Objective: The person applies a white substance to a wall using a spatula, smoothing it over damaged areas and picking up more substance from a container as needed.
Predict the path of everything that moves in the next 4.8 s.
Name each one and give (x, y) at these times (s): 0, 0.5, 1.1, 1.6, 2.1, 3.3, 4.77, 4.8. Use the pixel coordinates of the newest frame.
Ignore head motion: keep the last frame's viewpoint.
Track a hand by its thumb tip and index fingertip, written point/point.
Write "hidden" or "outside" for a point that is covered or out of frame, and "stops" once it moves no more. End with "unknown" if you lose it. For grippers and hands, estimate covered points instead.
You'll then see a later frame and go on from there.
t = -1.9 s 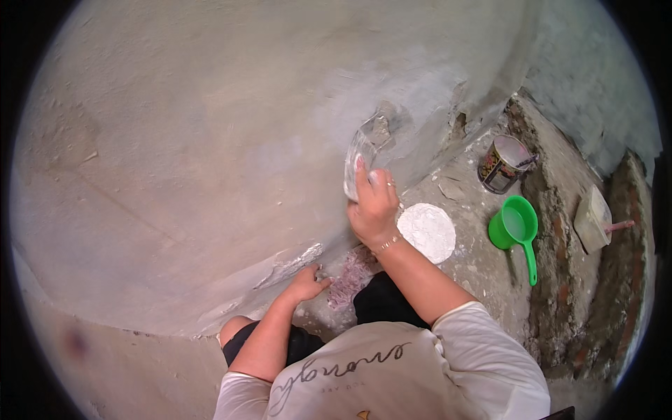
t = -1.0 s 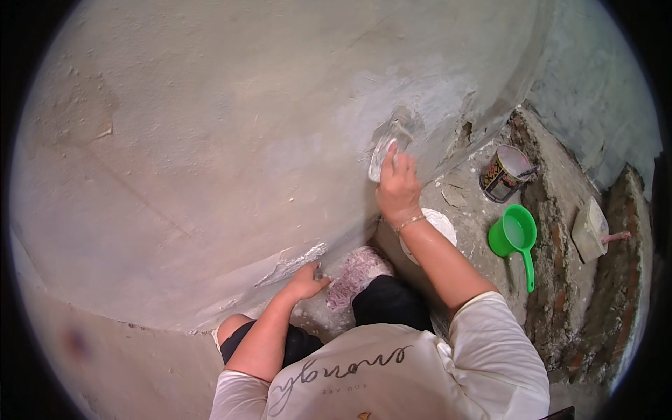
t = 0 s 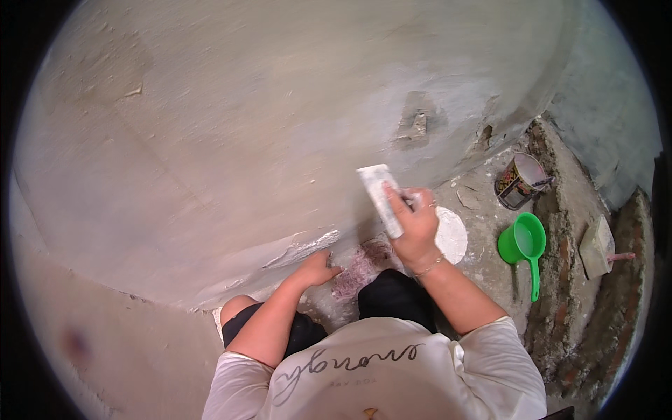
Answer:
flat plaster spatula: (382, 197) (329, 229) (431, 164) (444, 166) (455, 126) (430, 133) (426, 200) (431, 203)
right hand: (388, 213)/(387, 184) (347, 248)/(326, 219) (421, 179)/(430, 144) (438, 179)/(444, 172) (448, 129)/(455, 127) (456, 134)/(440, 124) (442, 212)/(432, 195) (445, 215)/(435, 199)

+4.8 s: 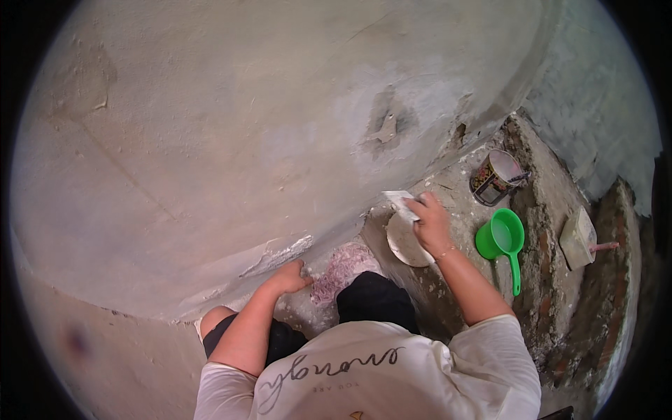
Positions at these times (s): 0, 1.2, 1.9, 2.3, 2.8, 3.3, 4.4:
flat plaster spatula: (403, 204) (409, 231) (430, 191) (385, 151) (401, 143) (418, 149) (417, 115)
right hand: (418, 216)/(408, 200) (413, 242)/(412, 238) (430, 201)/(430, 194) (382, 175)/(391, 143) (394, 170)/(405, 134) (411, 169)/(421, 134) (424, 121)/(422, 115)

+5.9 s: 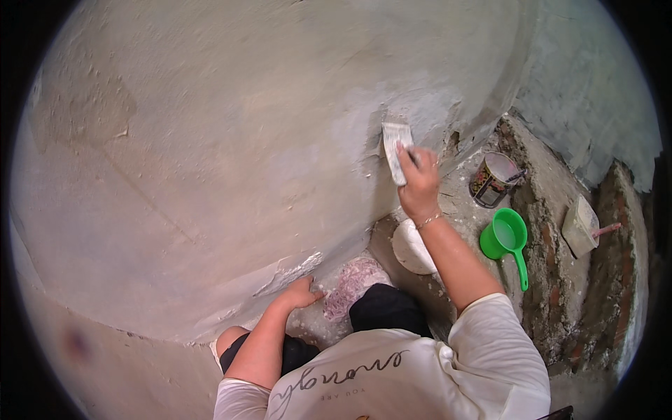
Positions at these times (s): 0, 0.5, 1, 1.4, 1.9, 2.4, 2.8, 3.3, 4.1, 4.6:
flat plaster spatula: (398, 150) (394, 149) (415, 152) (406, 180) (395, 182) (349, 196) (406, 124) (420, 143) (392, 145) (394, 129)
right hand: (407, 171)/(399, 146) (405, 169)/(400, 144) (410, 172)/(411, 151) (399, 190)/(406, 184) (398, 186)/(393, 184) (355, 211)/(355, 183) (414, 147)/(412, 116) (416, 153)/(416, 129) (399, 171)/(390, 143) (403, 152)/(393, 123)

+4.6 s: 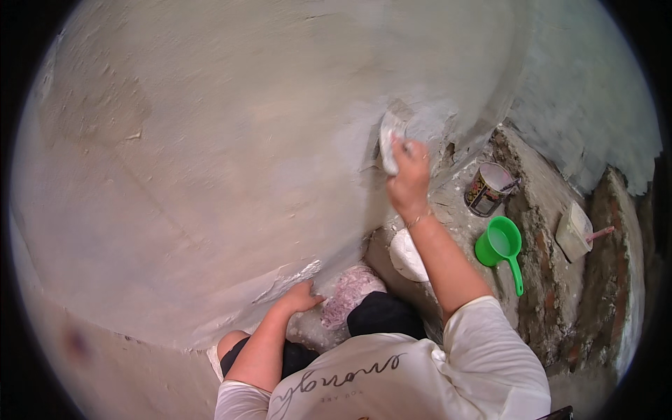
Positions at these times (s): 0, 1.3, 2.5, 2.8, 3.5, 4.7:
flat plaster spatula: (392, 141) (416, 151) (401, 190) (378, 179) (384, 162) (414, 151)
right hand: (400, 162)/(391, 134) (410, 170)/(415, 154) (403, 204)/(400, 185) (380, 195)/(384, 167) (389, 181)/(387, 157) (403, 173)/(414, 155)

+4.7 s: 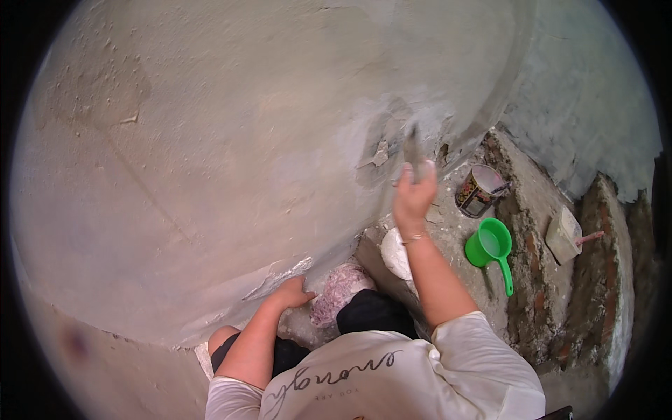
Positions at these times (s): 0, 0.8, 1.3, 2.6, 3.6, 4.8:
flat plaster spatula: (414, 150) (366, 184) (405, 144) (401, 147) (405, 162) (424, 165)
right hand: (402, 172)/(414, 154) (372, 208)/(367, 180) (411, 167)/(411, 139) (399, 148)/(400, 147) (422, 178)/(413, 157) (423, 177)/(424, 161)

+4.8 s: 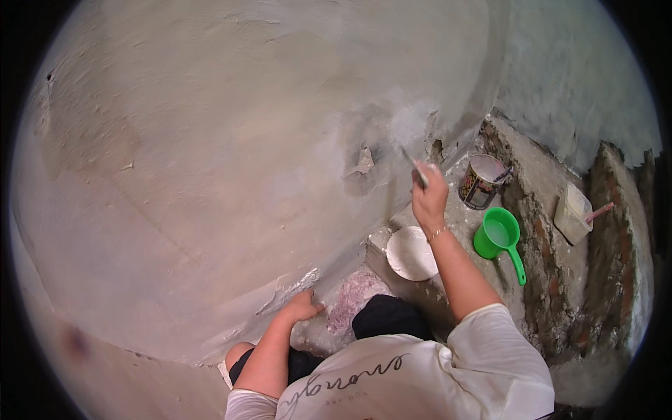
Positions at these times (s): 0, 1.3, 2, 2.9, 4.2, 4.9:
flat plaster spatula: (414, 166) (398, 165) (410, 166) (330, 216) (402, 220) (468, 247)
left hand: (324, 308)/(311, 293) (325, 306)/(313, 293) (326, 304)/(314, 289) (326, 304)/(314, 292) (326, 306)/(314, 290) (266, 274)/(257, 267)
right hand: (415, 178)/(413, 162) (383, 182)/(393, 167) (396, 183)/(398, 181) (339, 226)/(339, 204) (406, 232)/(402, 214) (475, 261)/(475, 248)

